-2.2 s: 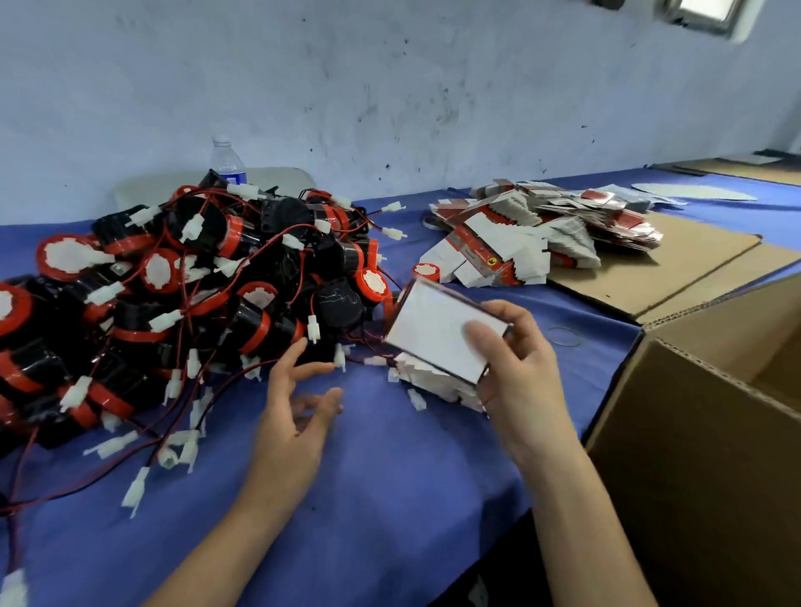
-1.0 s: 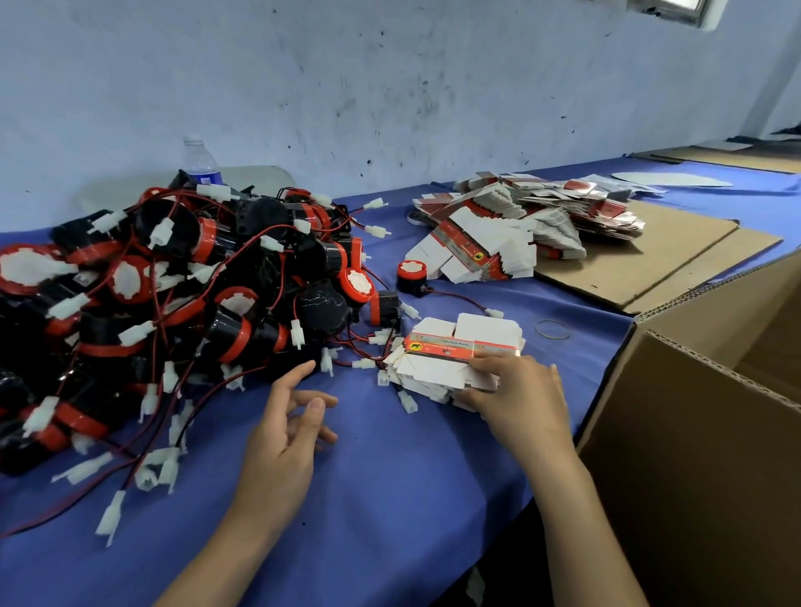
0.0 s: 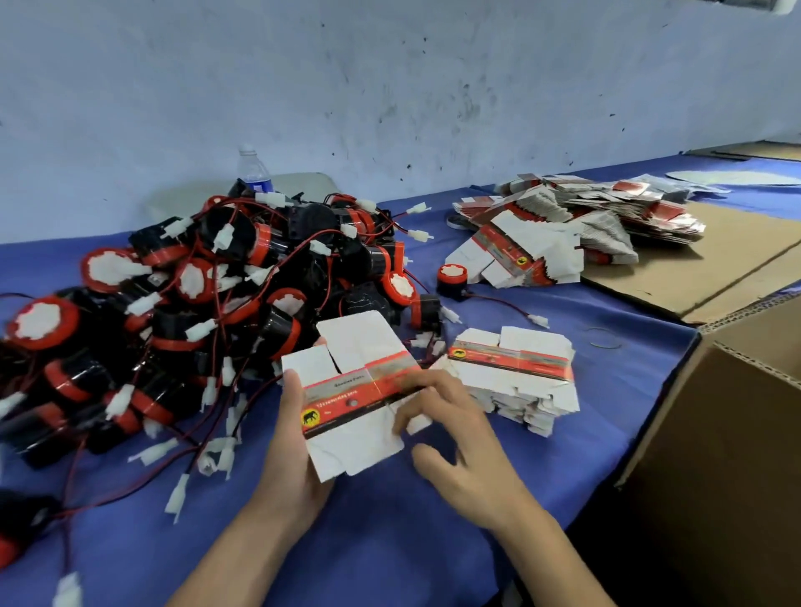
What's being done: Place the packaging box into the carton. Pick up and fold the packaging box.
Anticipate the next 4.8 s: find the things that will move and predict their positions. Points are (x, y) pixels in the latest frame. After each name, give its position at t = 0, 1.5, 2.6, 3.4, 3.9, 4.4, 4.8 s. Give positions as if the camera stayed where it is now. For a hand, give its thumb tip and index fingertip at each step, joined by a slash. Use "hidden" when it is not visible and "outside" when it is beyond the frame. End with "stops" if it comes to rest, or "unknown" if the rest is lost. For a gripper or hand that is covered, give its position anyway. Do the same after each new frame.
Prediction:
red and white packaging box: (357, 394) (416, 424) (392, 419) (372, 434) (380, 433) (384, 443) (396, 460)
left hand: (299, 372)/(369, 363) (424, 456)/(405, 368) (360, 400)/(371, 367) (340, 414)/(364, 362) (356, 419)/(356, 380) (356, 420)/(355, 383) (366, 397)/(391, 355)
right hand: (410, 444)/(400, 434) (436, 367)/(410, 349) (426, 395)/(419, 354) (425, 403)/(431, 359) (434, 402)/(426, 360) (417, 408)/(398, 403) (454, 383)/(402, 398)

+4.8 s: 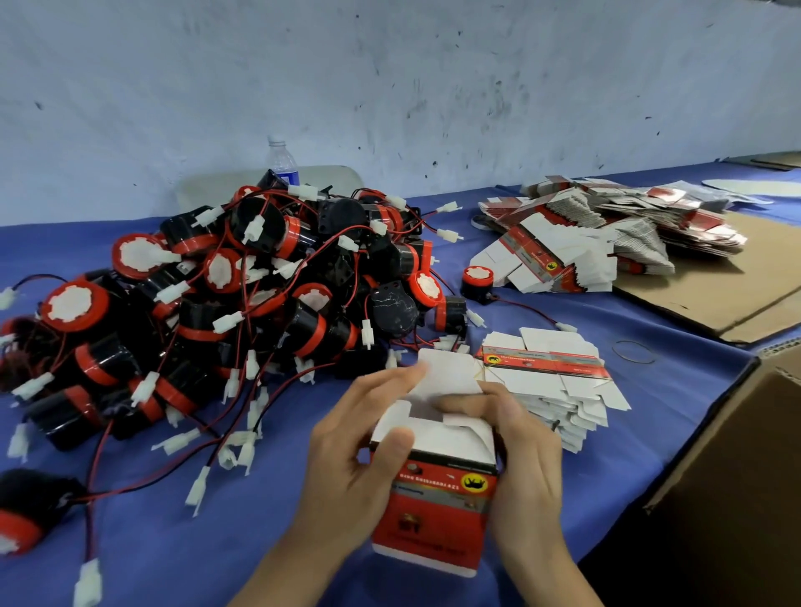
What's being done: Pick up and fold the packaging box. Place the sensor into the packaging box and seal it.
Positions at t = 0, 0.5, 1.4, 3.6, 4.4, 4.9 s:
red and white packaging box: (433, 476) (429, 475) (430, 415) (413, 411) (420, 401) (418, 401)
black and red wired sensor: (304, 329) (304, 329) (304, 329) (435, 350) (414, 414) (408, 419)
left hand: (400, 405)/(424, 361) (417, 420)/(380, 398) (429, 436)/(408, 353) (446, 440)/(352, 336) (444, 441)/(372, 340) (441, 441)/(358, 340)
right hand: (489, 394)/(433, 406) (463, 406)/(438, 417) (454, 374)/(447, 377) (447, 412)/(461, 345) (417, 398)/(423, 402) (410, 403)/(407, 406)

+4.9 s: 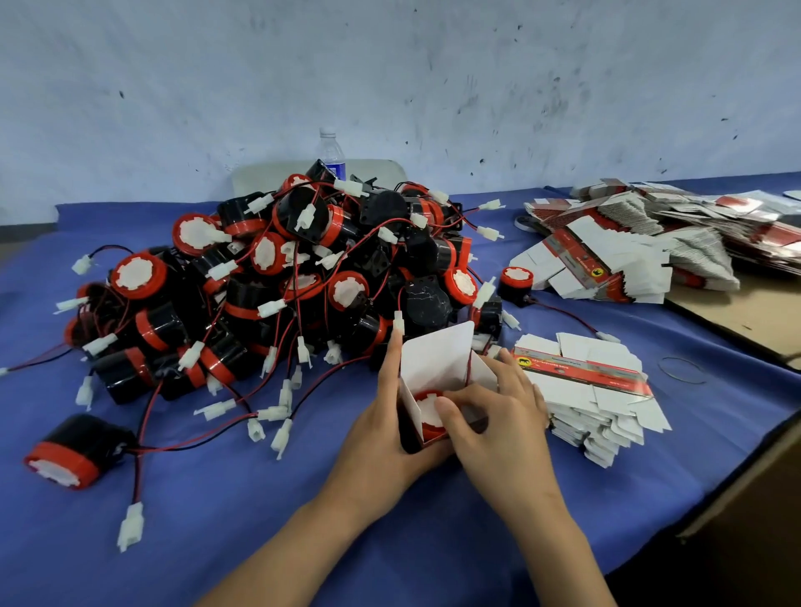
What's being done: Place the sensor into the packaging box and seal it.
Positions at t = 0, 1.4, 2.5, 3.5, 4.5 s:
red and white packaging box: (443, 394) (468, 414) (467, 416) (451, 403) (471, 425)
black and red wired sensor: (432, 412) (449, 421) (451, 423) (444, 402) hidden
left hand: (463, 436)/(388, 328) (465, 436)/(446, 440) (470, 439)/(457, 437) (432, 412)/(450, 376) (476, 453)/(478, 432)
right hand: (435, 396)/(432, 398) (507, 357)/(521, 348) (491, 392)/(503, 389) (462, 402)/(483, 346) (446, 392)/(445, 391)

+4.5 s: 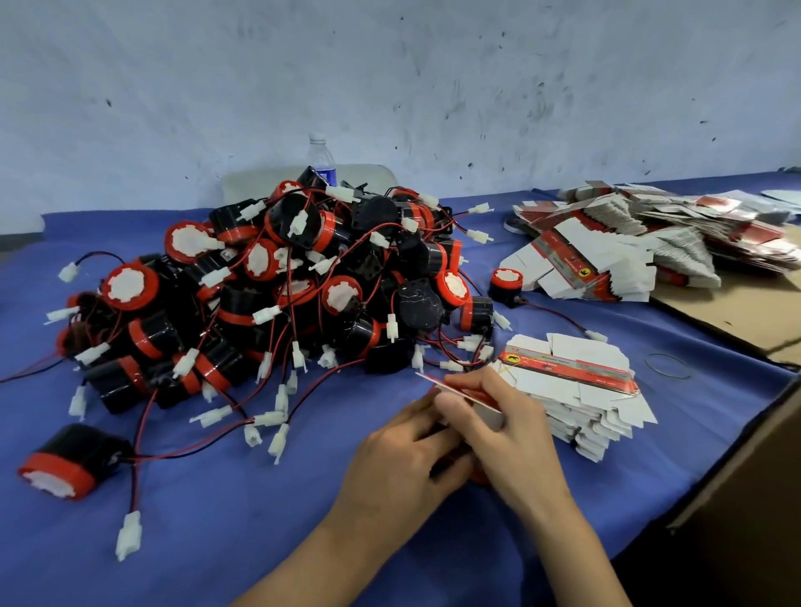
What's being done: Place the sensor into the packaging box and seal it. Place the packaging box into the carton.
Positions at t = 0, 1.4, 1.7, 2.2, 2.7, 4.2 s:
red and white packaging box: (466, 423) (454, 437) (453, 436) (458, 434) (439, 426) hidden
red and white packaging box: (571, 372) (571, 372) (571, 372) (571, 372) (571, 372) (552, 372)
left hand: (472, 451)/(473, 431) (426, 410)/(438, 402) (418, 418)/(435, 413) (426, 424)/(430, 420) (434, 448)/(424, 393) (382, 403)/(383, 357)
right hand: (440, 392)/(439, 391) (446, 429)/(435, 396) (460, 430)/(436, 392) (452, 457)/(431, 397) (419, 465)/(441, 399) (570, 385)/(570, 388)

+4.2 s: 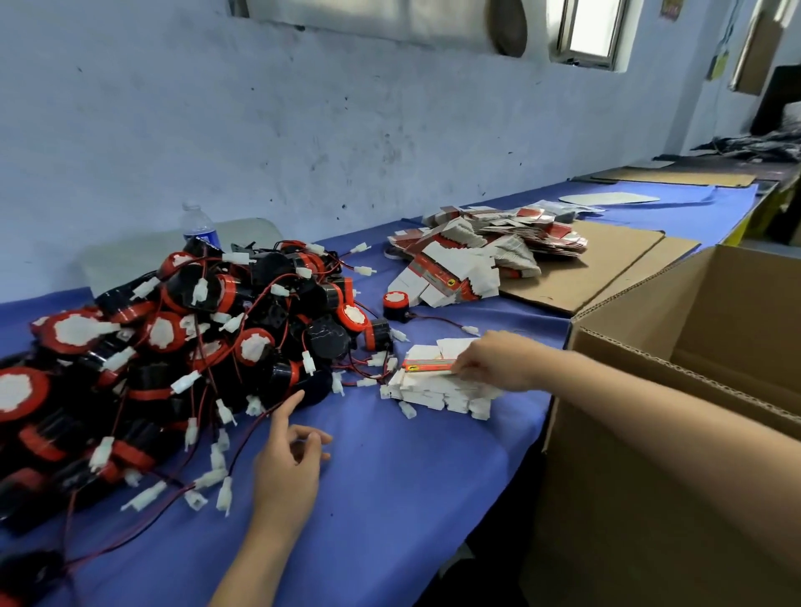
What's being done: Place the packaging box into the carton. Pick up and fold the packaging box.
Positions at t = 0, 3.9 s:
red and white packaging box: (441, 363) (336, 471)
left hand: (315, 429)/(307, 389) (345, 441)/(343, 428)
right hand: (455, 369)/(457, 372) (377, 394)/(350, 390)

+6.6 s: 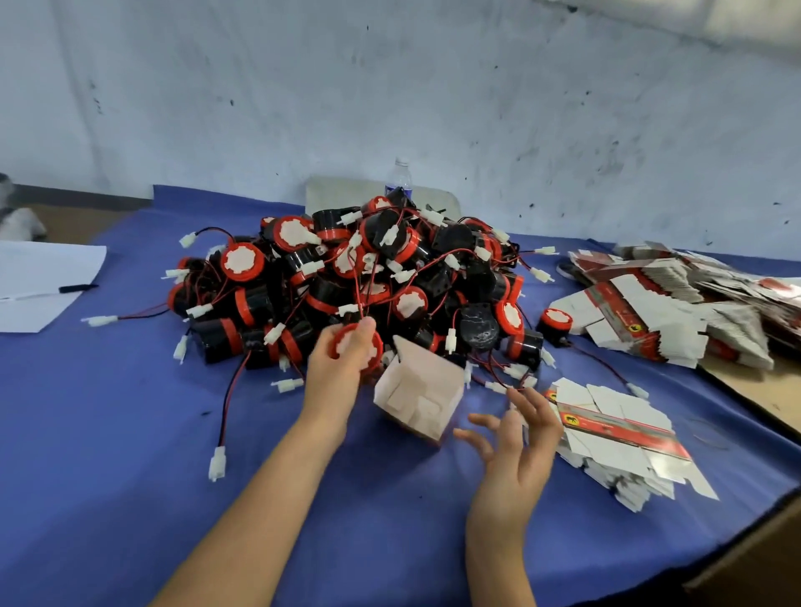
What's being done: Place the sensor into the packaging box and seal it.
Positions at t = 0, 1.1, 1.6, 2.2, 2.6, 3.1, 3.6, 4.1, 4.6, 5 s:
red and white packaging box: (419, 392) (424, 378) (429, 382) (439, 403) (463, 406) (455, 410) (459, 417) (456, 411) (456, 410) (462, 413)
black and red wired sensor: (357, 347) (471, 404) (447, 427) (473, 409) (456, 437) (441, 419) (437, 422) (439, 421) (445, 423) (450, 425)
left hand: (366, 315)/(367, 328) (479, 424)/(445, 327) (413, 391)/(372, 315) (464, 437)/(401, 323) (458, 453)/(429, 340) (442, 417)/(428, 334) (437, 417)/(424, 336) (436, 417)/(423, 337) (441, 414)/(429, 337) (447, 416)/(432, 341)
right hand: (510, 404)/(518, 387) (440, 424)/(498, 388) (454, 436)/(492, 399) (493, 420)/(500, 392) (441, 417)/(443, 410) (478, 411)/(480, 377) (517, 365)/(533, 348) (479, 392)/(486, 398) (476, 449)/(466, 413) (476, 407)/(459, 391)

